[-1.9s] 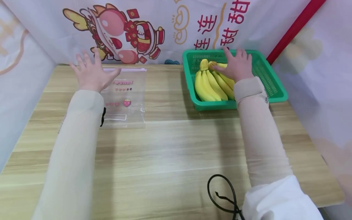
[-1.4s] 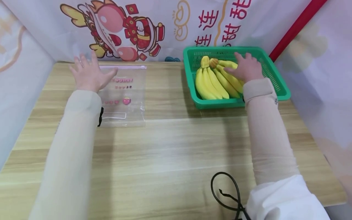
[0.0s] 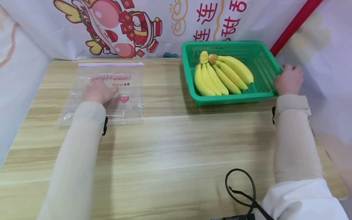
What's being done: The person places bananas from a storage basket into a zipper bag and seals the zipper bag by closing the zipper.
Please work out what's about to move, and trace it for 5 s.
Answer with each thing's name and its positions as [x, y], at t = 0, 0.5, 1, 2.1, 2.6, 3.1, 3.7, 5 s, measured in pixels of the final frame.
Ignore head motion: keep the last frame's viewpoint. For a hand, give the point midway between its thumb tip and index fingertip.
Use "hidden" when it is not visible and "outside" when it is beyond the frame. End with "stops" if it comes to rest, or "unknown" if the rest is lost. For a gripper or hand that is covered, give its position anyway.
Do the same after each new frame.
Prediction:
left hand: [107, 83] [107, 84] [106, 90] [110, 92] [110, 95] [102, 92] [117, 89] [120, 93]

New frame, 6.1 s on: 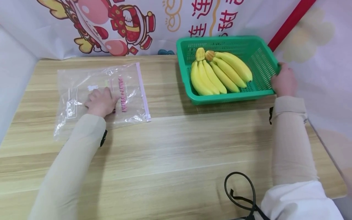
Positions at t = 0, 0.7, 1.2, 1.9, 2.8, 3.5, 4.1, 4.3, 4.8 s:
clear zipper bag with pink print: [100, 95] [101, 96] [99, 97] [100, 97] [100, 95] [94, 90] [101, 85] [101, 84] [102, 81]
left hand: [111, 92] [112, 91] [128, 92] [142, 99] [136, 104] [129, 97] [127, 92] [127, 89] [122, 81]

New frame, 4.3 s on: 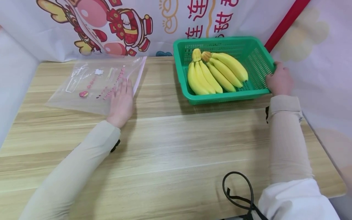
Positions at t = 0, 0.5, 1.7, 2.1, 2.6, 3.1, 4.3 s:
clear zipper bag with pink print: [100, 85] [100, 82] [104, 73] [105, 72] [103, 70] [102, 67] [109, 78]
left hand: [125, 90] [120, 82] [122, 74] [125, 76] [125, 76] [125, 76] [130, 79]

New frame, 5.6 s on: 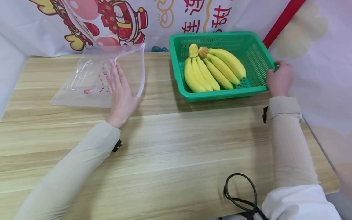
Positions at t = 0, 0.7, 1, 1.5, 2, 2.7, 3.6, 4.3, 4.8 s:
banana bunch with brownish stem: [224, 67] [224, 67] [224, 67] [224, 67] [222, 66] [222, 66] [232, 49] [208, 35] [167, 46]
left hand: [126, 78] [125, 81] [124, 80] [124, 80] [124, 82] [123, 80] [127, 80] [125, 79] [120, 74]
right hand: [272, 65] [272, 65] [270, 65] [248, 60] [232, 69] [232, 65] [243, 54] [221, 45] [186, 52]

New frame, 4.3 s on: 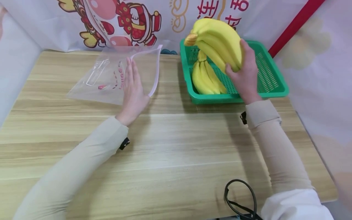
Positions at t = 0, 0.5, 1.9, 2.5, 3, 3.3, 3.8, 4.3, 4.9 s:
clear zipper bag with pink print: [115, 75] [117, 74] [114, 76] [115, 74] [119, 74] [121, 75] [124, 80] [122, 79] [118, 76]
banana bunch with brownish stem: [219, 42] [181, 49] [160, 59] [159, 60] [156, 59] [153, 61] [149, 77] [147, 78] [142, 79]
left hand: [138, 78] [134, 72] [134, 72] [139, 71] [140, 70] [141, 72] [143, 72] [140, 68] [135, 64]
right hand: [231, 51] [199, 55] [170, 63] [169, 63] [167, 61] [163, 62] [169, 70] [197, 68] [205, 75]

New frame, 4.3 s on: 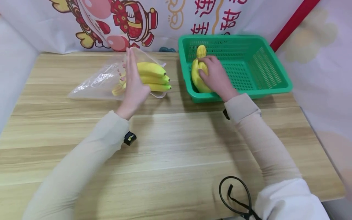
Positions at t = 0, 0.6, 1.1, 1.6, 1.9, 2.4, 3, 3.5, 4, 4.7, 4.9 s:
clear zipper bag with pink print: [118, 79] [114, 77] [112, 72] [110, 63] [108, 60] [107, 58] [107, 56] [114, 60] [119, 67] stops
banana bunch with brownish stem: [144, 78] [138, 79] [132, 78] [127, 72] [124, 71] [119, 72] [118, 71] [121, 73] [120, 71] stops
banana bunch with yellow stem: [203, 73] [202, 75] [203, 75] [203, 74] [204, 75] [207, 75] [210, 73] [214, 74] [217, 74] [216, 50] [206, 45]
left hand: [136, 67] [130, 63] [122, 53] [114, 40] [108, 36] [98, 30] [92, 27] [117, 41] [126, 47] [129, 51] [131, 52]
right hand: [196, 65] [204, 72] [205, 75] [206, 73] [210, 77] [214, 77] [217, 75] [224, 70] [224, 67] [226, 49] [218, 46]

